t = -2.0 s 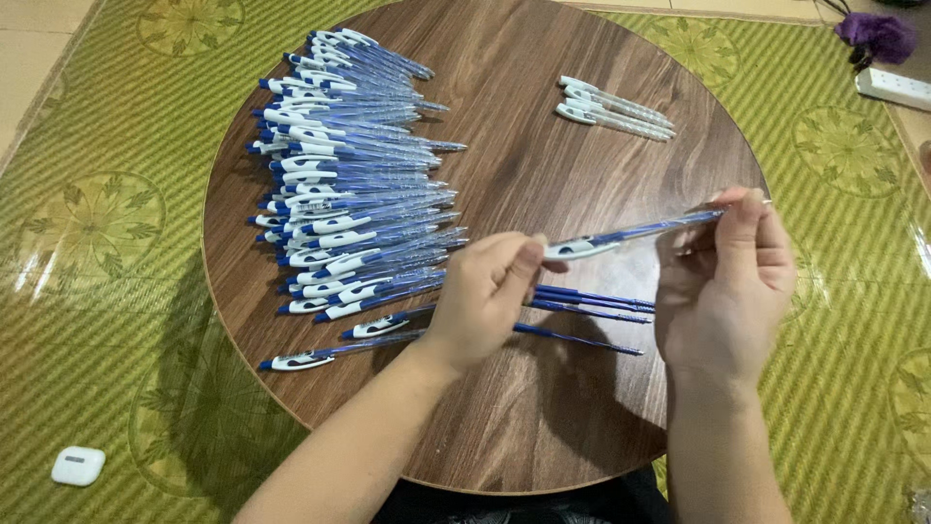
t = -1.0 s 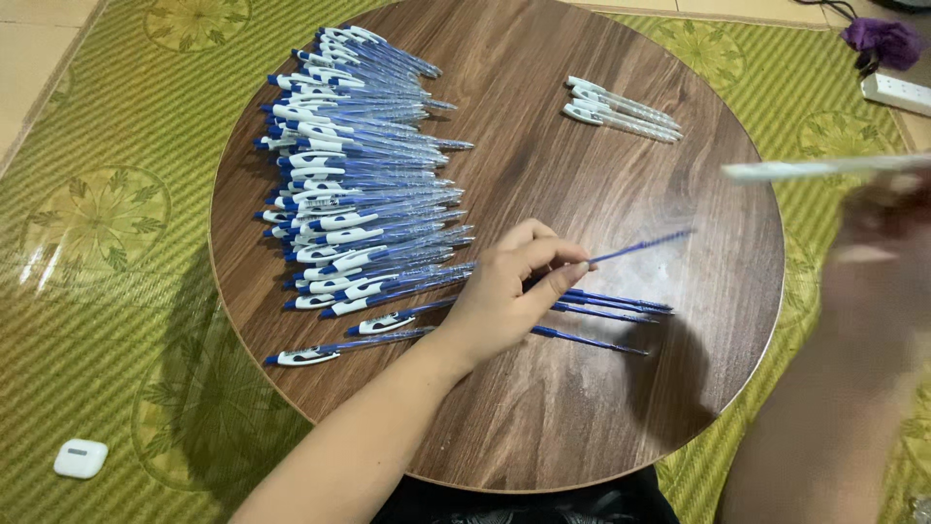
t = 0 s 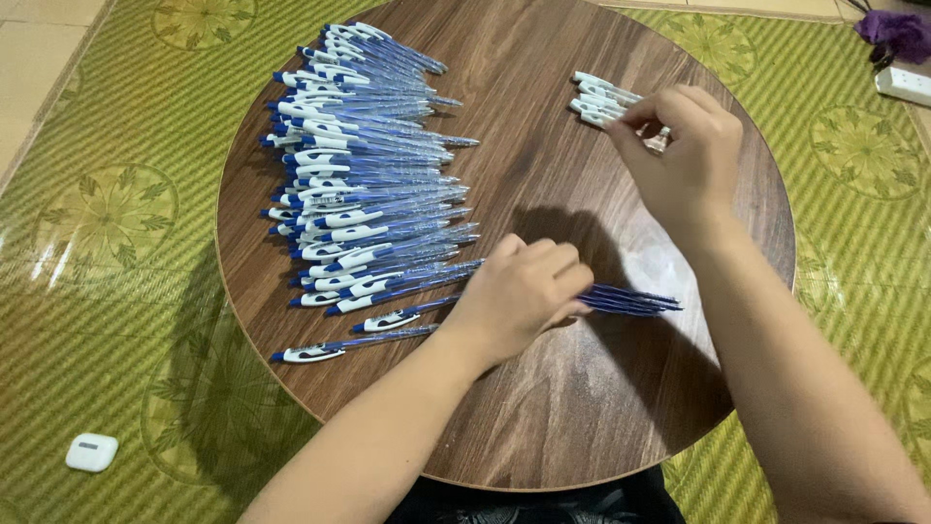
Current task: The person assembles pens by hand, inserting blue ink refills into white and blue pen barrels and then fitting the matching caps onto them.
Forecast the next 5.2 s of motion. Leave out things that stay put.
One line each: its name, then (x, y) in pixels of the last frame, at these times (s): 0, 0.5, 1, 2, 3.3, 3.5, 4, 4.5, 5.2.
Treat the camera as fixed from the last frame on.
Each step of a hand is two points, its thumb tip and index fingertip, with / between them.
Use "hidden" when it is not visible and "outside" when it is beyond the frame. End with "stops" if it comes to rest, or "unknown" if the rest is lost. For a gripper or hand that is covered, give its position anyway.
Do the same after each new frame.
clear pen barrel with white clip: (419, 310) (458, 283) (506, 250) (690, 227) (887, 198) (694, 166) (643, 139) (644, 130) (644, 130)
blue ink refill: hidden hidden hidden hidden (632, 265) (622, 297) (605, 323) hidden hidden
clear pen barrel with white clip: (359, 342) (359, 342) (359, 342) (359, 342) (359, 342) (359, 342) (359, 342) (359, 342) (634, 138)
left hand: (586, 309)/(575, 287) (422, 204)/(426, 156) (422, 190)/(455, 165) (555, 243)/(579, 255) (594, 278)/(599, 274) (594, 306)/(588, 303) (585, 329)/(584, 313) (640, 354)/(654, 349) (547, 243)/(546, 206)
right hand: (608, 122)/(627, 131) (446, 317)/(449, 298) (524, 255)/(525, 234) (761, 202)/(726, 222) outside (730, 167)/(750, 175) (659, 148)/(669, 139) (517, 214)/(515, 203) (708, 124)/(695, 126)

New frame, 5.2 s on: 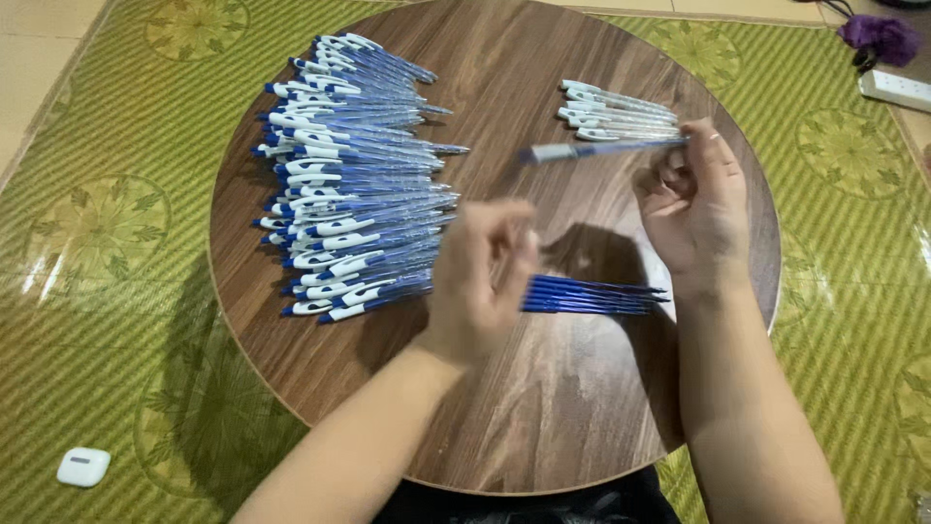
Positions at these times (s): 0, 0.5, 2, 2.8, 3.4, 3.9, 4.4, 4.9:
clear pen barrel with white clip: (618, 146) (597, 198) (654, 165) (636, 142) stops
clear pen barrel with white clip: hidden hidden hidden hidden (563, 270) (612, 189) (626, 175) (647, 186)
blue ink refill: hidden hidden hidden hidden hidden hidden (518, 209) (552, 238)
left hand: (538, 249)/(536, 212) (536, 236)/(544, 249) (574, 298)/(564, 290) (487, 271)/(470, 258) (570, 274)/(560, 251) (529, 230)/(538, 201) (494, 201)/(508, 233) (544, 238)/(553, 217)
right hand: (692, 131)/(679, 134) (679, 139)/(655, 147) (719, 143)/(713, 163) (673, 158)/(692, 140) (532, 289)/(529, 263) (662, 154)/(632, 168) (683, 144)/(648, 160) (697, 138)/(666, 162)

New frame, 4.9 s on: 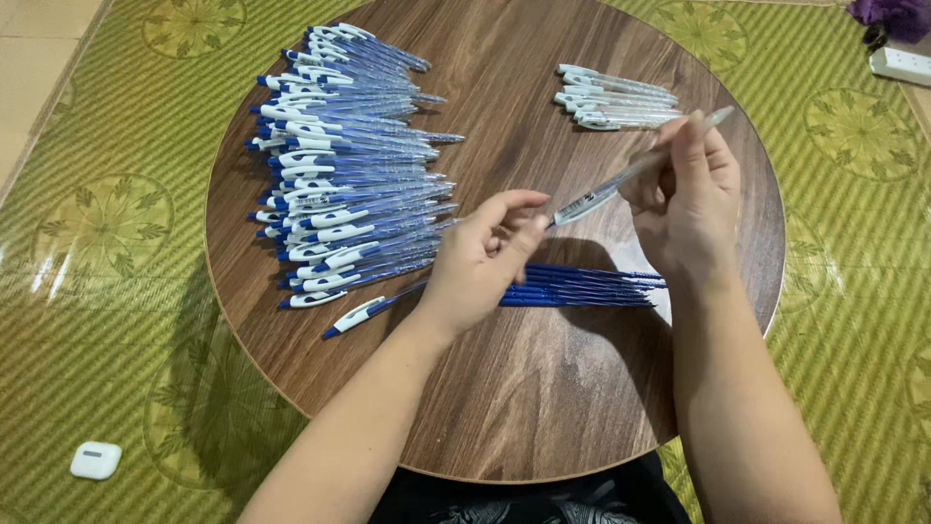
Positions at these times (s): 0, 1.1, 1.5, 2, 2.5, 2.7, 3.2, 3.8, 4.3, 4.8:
clear pen barrel with white clip: (640, 167) (624, 135) (624, 135) (624, 135) (624, 135) (624, 135) (624, 135) (624, 135) (624, 135) hidden
blue ink refill: (544, 224) (571, 311) (571, 311) (571, 311) (571, 311) (571, 311) (571, 311) (571, 311) hidden hidden
clear pen barrel with white clip: (390, 301) (390, 301) (390, 301) (489, 240) (610, 165) (602, 174) (677, 147) (715, 147) (622, 150) (625, 117)
blue ink refill: hidden hidden hidden hidden hidden hidden (538, 198) (557, 223) (590, 306) hidden
left hand: (539, 226)/(550, 204) (548, 279)/(541, 267) (476, 262)/(456, 253) (554, 244)/(521, 251) (523, 222)/(532, 192) (521, 226)/(518, 229) (473, 198)/(508, 230) (539, 235)/(533, 242) (568, 324)/(567, 303) (568, 317)/(568, 304)
right hand: (697, 117)/(665, 144) (639, 142)/(622, 140) (651, 144)/(632, 137) (530, 266)/(516, 237) (663, 131)/(636, 135) (643, 141)/(619, 146) (737, 111)/(693, 132) (767, 109)/(722, 138) (644, 154)/(657, 145) (648, 120)/(625, 121)

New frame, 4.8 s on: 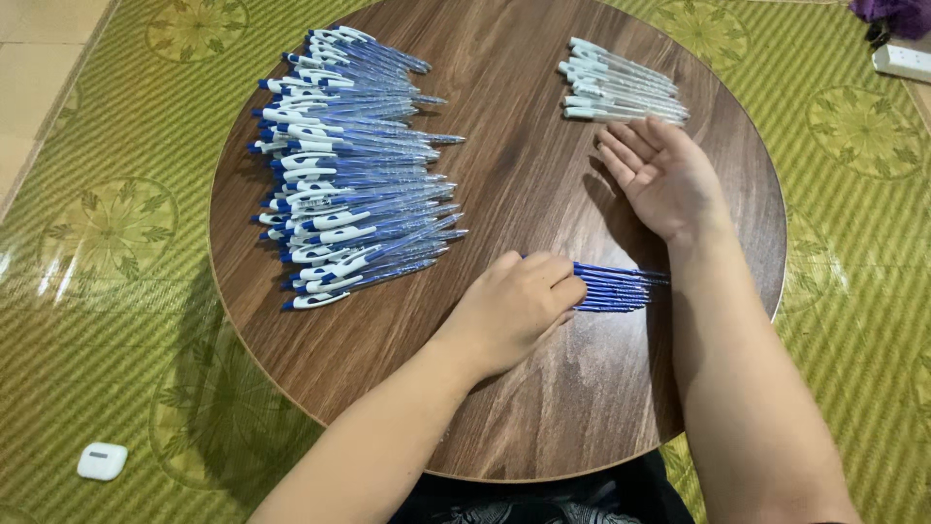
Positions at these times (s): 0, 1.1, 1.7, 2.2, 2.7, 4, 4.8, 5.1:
clear pen barrel with white clip: hidden (571, 218) (596, 172) (617, 174) (599, 173) (652, 152) (720, 145) (595, 133)
blue ink refill: hidden hidden hidden hidden hidden (560, 201) (581, 186) (580, 179)
left hand: (570, 315)/(570, 302) (564, 249)/(548, 222) (525, 226)/(520, 222) (528, 224)/(538, 259) (512, 202)/(530, 248) (522, 215)/(529, 210) (524, 225)/(532, 240) (518, 214)/(530, 236)
right hand: (648, 118)/(626, 120) (533, 224)/(538, 225) (646, 134)/(621, 152) (660, 138)/(632, 157) (652, 138)/(625, 152) (717, 112)/(680, 131) (777, 113)/(745, 147) (665, 141)/(671, 154)

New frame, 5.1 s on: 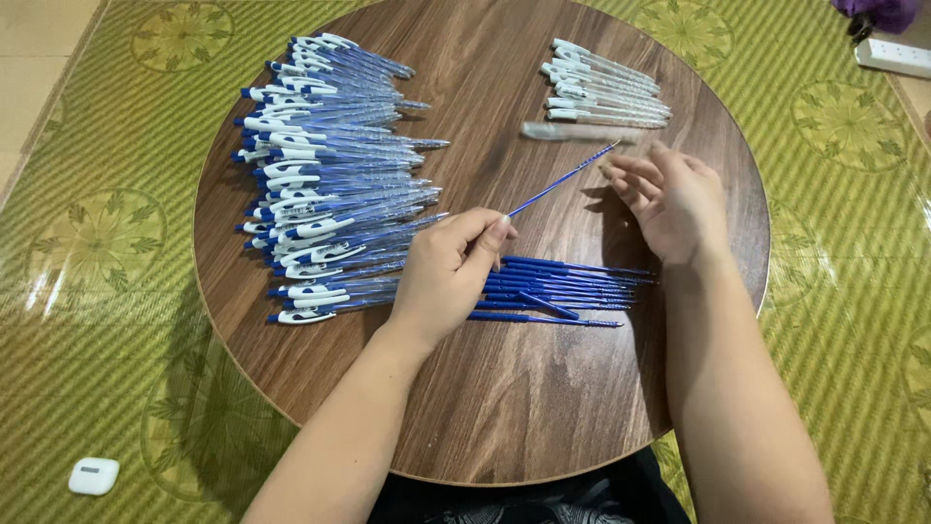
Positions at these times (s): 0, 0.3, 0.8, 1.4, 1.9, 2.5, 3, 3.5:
clear pen barrel with white clip: (579, 132) (547, 116) stops
blue ink refill: (563, 179) (543, 161) (662, 223) (697, 271) (668, 277) (616, 282) hidden hidden
blue pen plunger: (547, 306) (547, 306) (547, 271) (546, 229) (550, 242) (540, 270) hidden hidden
left hand: (503, 216)/(515, 237) (490, 209)/(504, 226) (560, 295)/(556, 276) (550, 234)/(546, 231) (553, 240)/(538, 231) (541, 277)/(537, 269) (517, 245)/(519, 231) (417, 333)/(384, 335)
right hand: (650, 139)/(656, 152) (564, 266)/(553, 248) (680, 202)/(654, 221) (728, 259)/(696, 269) (698, 271)/(665, 275) (612, 288)/(626, 280) (582, 302)/(581, 265) (528, 298)/(515, 260)

